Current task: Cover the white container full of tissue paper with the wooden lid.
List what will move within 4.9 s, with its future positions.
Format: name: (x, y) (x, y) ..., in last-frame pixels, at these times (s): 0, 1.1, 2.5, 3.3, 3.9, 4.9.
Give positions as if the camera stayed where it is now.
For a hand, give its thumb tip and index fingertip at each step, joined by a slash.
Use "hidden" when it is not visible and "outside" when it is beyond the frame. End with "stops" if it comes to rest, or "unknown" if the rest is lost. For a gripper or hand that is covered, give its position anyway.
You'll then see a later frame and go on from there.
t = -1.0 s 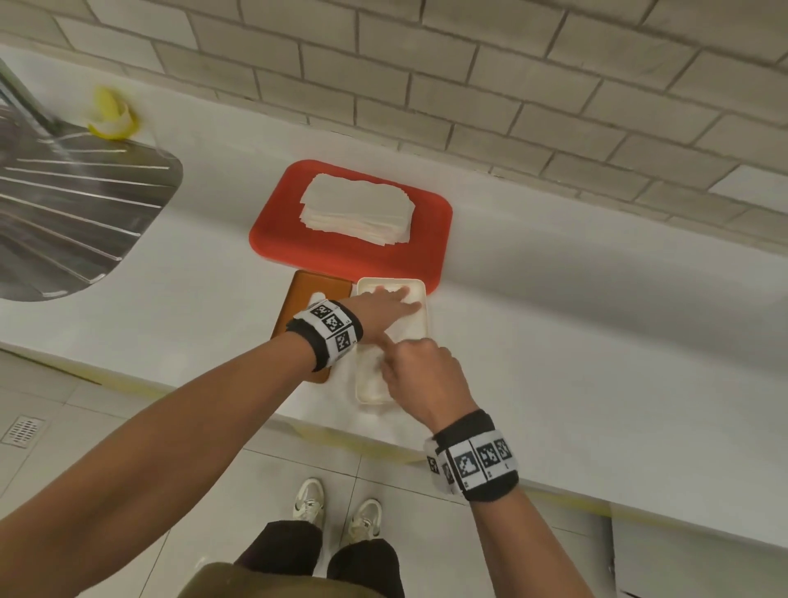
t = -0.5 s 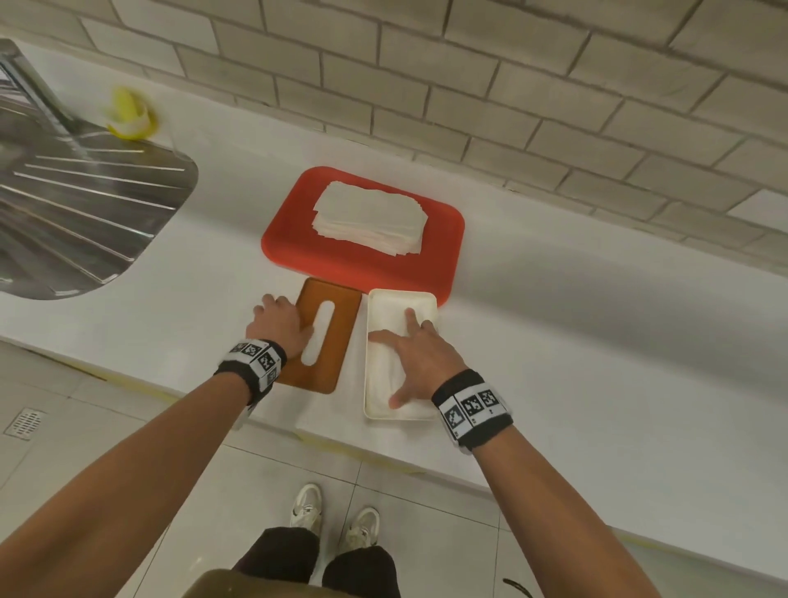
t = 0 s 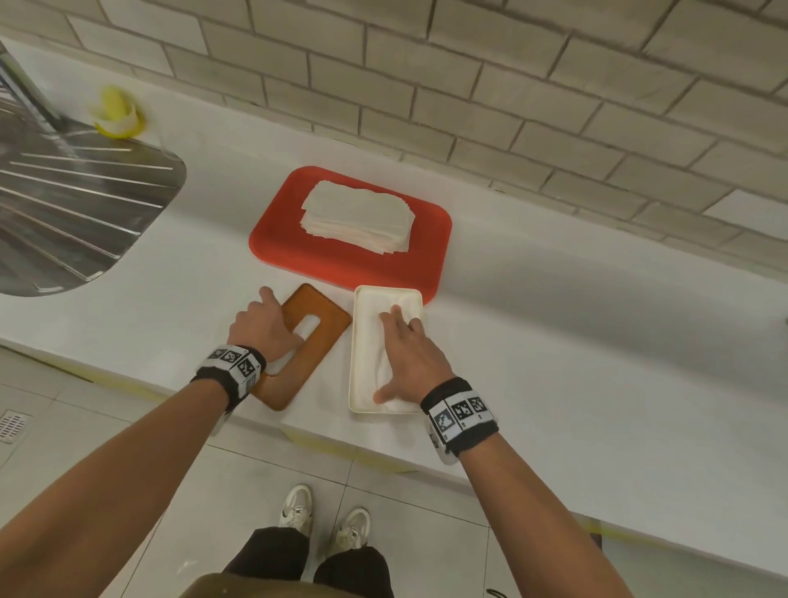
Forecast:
wooden lid with slot: (299, 345) (393, 343) (384, 334) (384, 336) stops
left hand: (308, 336)/(267, 311) (427, 337)/(414, 321) (392, 306)/(399, 288) (412, 310)/(406, 297) (395, 309)/(395, 278) (395, 392)/(396, 301)
right hand: (377, 400)/(386, 317) (420, 368)/(427, 332) (344, 348)/(420, 341) (341, 341)/(418, 346) (399, 371)/(427, 360) (387, 344)/(390, 342)

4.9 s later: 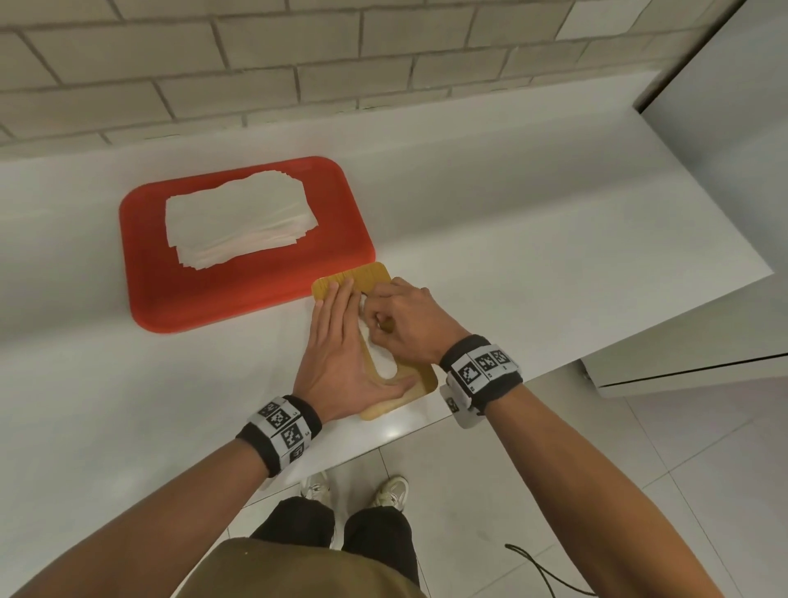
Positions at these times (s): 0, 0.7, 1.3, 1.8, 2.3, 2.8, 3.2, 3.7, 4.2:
wooden lid with slot: (374, 340) (374, 340) (376, 338) (374, 339) (371, 340) (377, 339) (390, 326) (372, 337) (377, 331)
white rectangular container: hidden hidden hidden hidden hidden (367, 350) (384, 334) (367, 343) (371, 339)
folded white tissue paper: (379, 346) (375, 347) (372, 335) (371, 345) (364, 340) (369, 317) (373, 315) (359, 323) (362, 317)
left hand: (418, 376)/(356, 289) (419, 377)/(357, 288) (420, 379)/(358, 288) (416, 381)/(356, 290) (396, 375)/(357, 292) (353, 310)/(360, 292) (350, 292)/(363, 271) (332, 285)/(361, 279) (329, 284)/(352, 264)
right hand: (375, 335)/(378, 332) (372, 337)/(364, 322) (390, 323)/(385, 321) (382, 340)/(378, 324) (392, 335)/(388, 338) (389, 360)/(382, 354) (382, 361)/(379, 350) (375, 370)/(363, 369) (380, 366)/(371, 366)

